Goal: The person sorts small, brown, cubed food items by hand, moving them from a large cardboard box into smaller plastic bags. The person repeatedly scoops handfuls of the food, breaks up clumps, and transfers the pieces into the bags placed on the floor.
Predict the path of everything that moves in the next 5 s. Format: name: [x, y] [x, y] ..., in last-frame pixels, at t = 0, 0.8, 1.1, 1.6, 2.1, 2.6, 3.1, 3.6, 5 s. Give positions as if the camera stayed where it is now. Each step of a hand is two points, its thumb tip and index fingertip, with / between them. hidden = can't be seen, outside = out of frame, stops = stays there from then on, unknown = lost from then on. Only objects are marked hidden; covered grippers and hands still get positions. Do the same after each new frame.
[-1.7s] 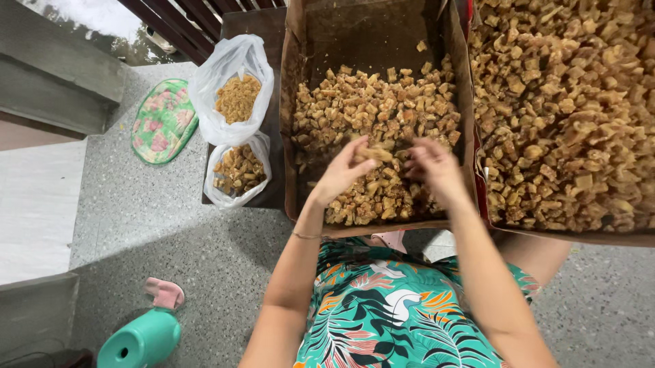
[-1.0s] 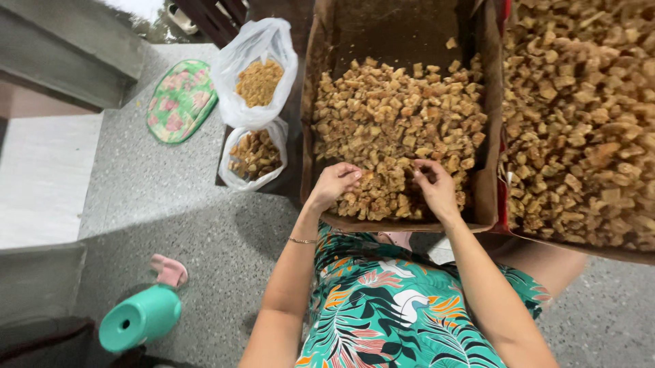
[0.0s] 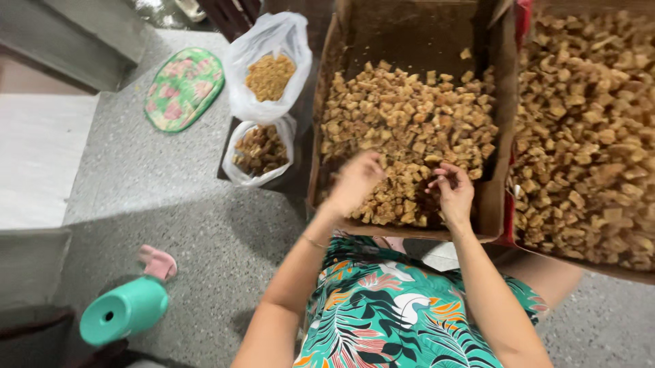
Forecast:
handful of brown food cubes: hidden [434, 162] [442, 167] [450, 169] [436, 164] [441, 173] stops
left hand: [376, 170]/[374, 152] [434, 162]/[432, 149] [435, 164]/[441, 140] [449, 175]/[445, 153] [423, 146]/[439, 146] [426, 147]/[445, 154] [438, 152]/[441, 154] [434, 154]/[441, 157] [427, 145]/[442, 158]
right hand: [439, 175]/[440, 165] [448, 167]/[449, 158] [482, 166]/[468, 151] [484, 176]/[475, 156] [453, 171]/[449, 160] [471, 172]/[458, 167] [447, 176]/[442, 169] [476, 164]/[466, 166] [454, 167]/[446, 168]

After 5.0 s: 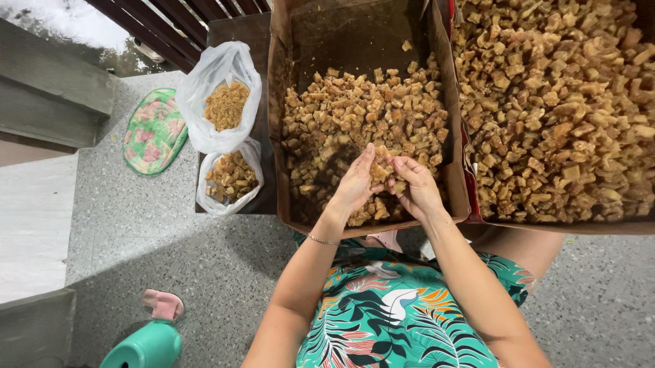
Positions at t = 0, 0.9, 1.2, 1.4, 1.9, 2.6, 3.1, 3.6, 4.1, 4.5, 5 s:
handful of brown food cubes: [387, 172] [394, 172] [391, 180] [392, 173] [402, 173] [384, 174] [395, 174] [391, 171] [394, 168] [396, 170] [449, 155]
left hand: [368, 146]/[386, 155] [363, 150]/[377, 140] [380, 156]/[395, 148] [364, 149]/[382, 142] [370, 154]/[376, 145] [370, 144]/[377, 144] [375, 154]/[375, 146] [368, 154]/[375, 152] [374, 157]/[379, 151] [355, 148]/[363, 138] [355, 155]/[365, 150]
right hand: [400, 161]/[393, 163] [411, 153]/[399, 152] [392, 157]/[382, 159] [403, 151]/[389, 154] [411, 151]/[397, 154] [391, 162]/[379, 164] [403, 156]/[389, 160] [404, 158]/[387, 161] [413, 152]/[392, 147] [420, 147]/[395, 146] [477, 131]/[458, 133]

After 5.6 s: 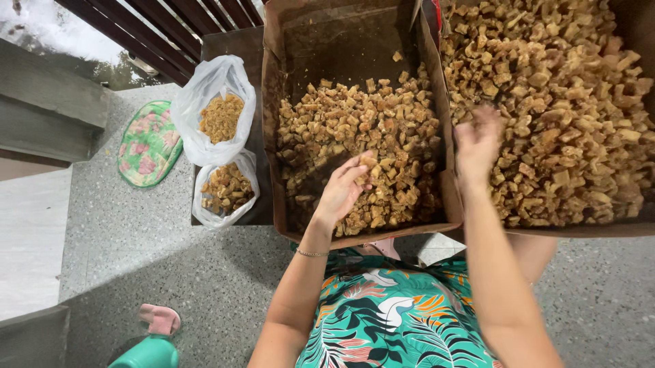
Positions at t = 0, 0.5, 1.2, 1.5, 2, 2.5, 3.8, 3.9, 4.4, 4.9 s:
clump of brown food cubes: [366, 167] [379, 161] [379, 166] [386, 173] [379, 169] [388, 176] hidden hidden hidden hidden
handful of brown food cubes: hidden hidden hidden hidden hidden hidden [364, 156] [367, 160] [384, 167] [382, 171]
left hand: [363, 167]/[372, 155] [364, 163]/[373, 154] [364, 163]/[379, 160] [345, 153]/[375, 159] [370, 167]/[372, 156] [356, 161]/[365, 157] [371, 169]/[366, 141] [368, 174]/[365, 145] [384, 179]/[377, 143] [363, 168]/[370, 148]
right hand: [459, 124]/[476, 107] [386, 168]/[386, 150] [387, 166]/[380, 151] [411, 154]/[402, 165] [381, 169]/[375, 163] [394, 166]/[382, 161] [409, 162]/[409, 150] [403, 162]/[403, 152] [406, 152]/[389, 153] [399, 154]/[387, 154]

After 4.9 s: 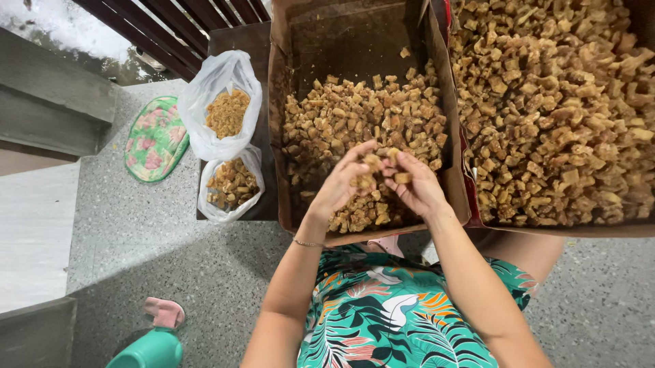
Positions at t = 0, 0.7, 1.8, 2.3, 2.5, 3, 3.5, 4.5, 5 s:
left hand: [365, 168]/[373, 148] [372, 169]/[370, 156] [378, 167]/[377, 159] [383, 169]/[379, 159] [377, 166]/[378, 158] [380, 168]/[383, 154] [388, 166]/[392, 159] [360, 154]/[382, 150] [364, 147]/[384, 141]
right hand: [402, 154]/[389, 154] [398, 158]/[387, 157] [395, 160]/[387, 151] [390, 165]/[390, 158] [404, 157]/[390, 164] [402, 158]/[391, 150] [403, 159]/[392, 156] [425, 155]/[418, 156] [412, 155]/[391, 153]

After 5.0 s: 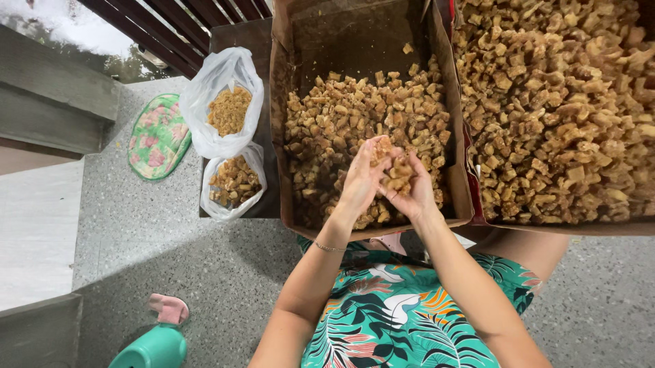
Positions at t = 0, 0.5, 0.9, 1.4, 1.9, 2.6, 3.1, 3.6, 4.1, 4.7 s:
handful of brown food cubes: [395, 172] [398, 173] [402, 172] [398, 170] [398, 168] [405, 178] [403, 178] [626, 138] hidden hidden
handful of brown food cubes: hidden hidden hidden hidden hidden hidden hidden hidden [374, 156] [401, 165]
left hand: [365, 144]/[385, 137] [362, 144]/[392, 139] [383, 157]/[386, 142] [382, 157]/[391, 151] [386, 161]/[388, 150] [369, 156]/[386, 150] [376, 164]/[380, 145] [370, 160]/[368, 139] [376, 168]/[381, 155] [390, 165]/[398, 144]
right hand: [414, 151]/[393, 150] [415, 152]/[398, 151] [414, 155]/[407, 148] [401, 159]/[396, 154] [398, 164]/[393, 157] [417, 164]/[398, 155] [413, 158]/[404, 153] [647, 115]/[635, 117] [458, 140]/[462, 128] [422, 140]/[393, 140]

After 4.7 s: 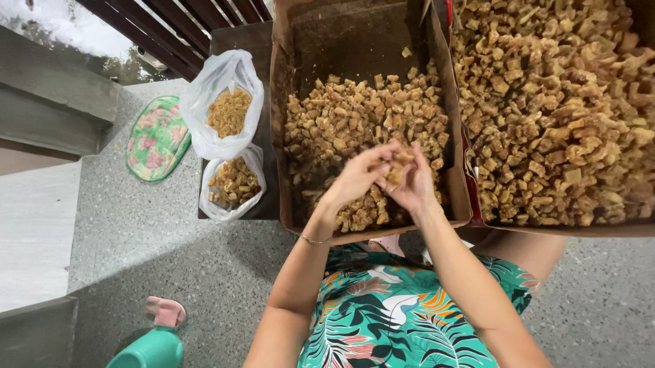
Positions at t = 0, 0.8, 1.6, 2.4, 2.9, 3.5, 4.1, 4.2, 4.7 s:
handful of brown food cubes: [399, 167] [411, 170] [398, 176] [495, 154] hidden hidden hidden hidden hidden
handful of brown food cubes: hidden hidden hidden hidden [343, 174] [389, 165] [396, 174] [396, 174] [439, 159]
left hand: [388, 167]/[396, 146] [394, 174]/[397, 160] [383, 164]/[394, 143] [335, 158]/[338, 145] [352, 183]/[354, 165] [379, 178]/[387, 142] [383, 158]/[391, 135] [381, 158]/[390, 137] [387, 211]/[394, 182]
right hand: [420, 142]/[392, 142] [440, 147]/[406, 144] [419, 152]/[397, 151] [508, 135]/[507, 141] [538, 126]/[558, 115] [411, 146]/[389, 148] [412, 148]/[394, 152] [412, 146]/[393, 151] [457, 142]/[442, 138]

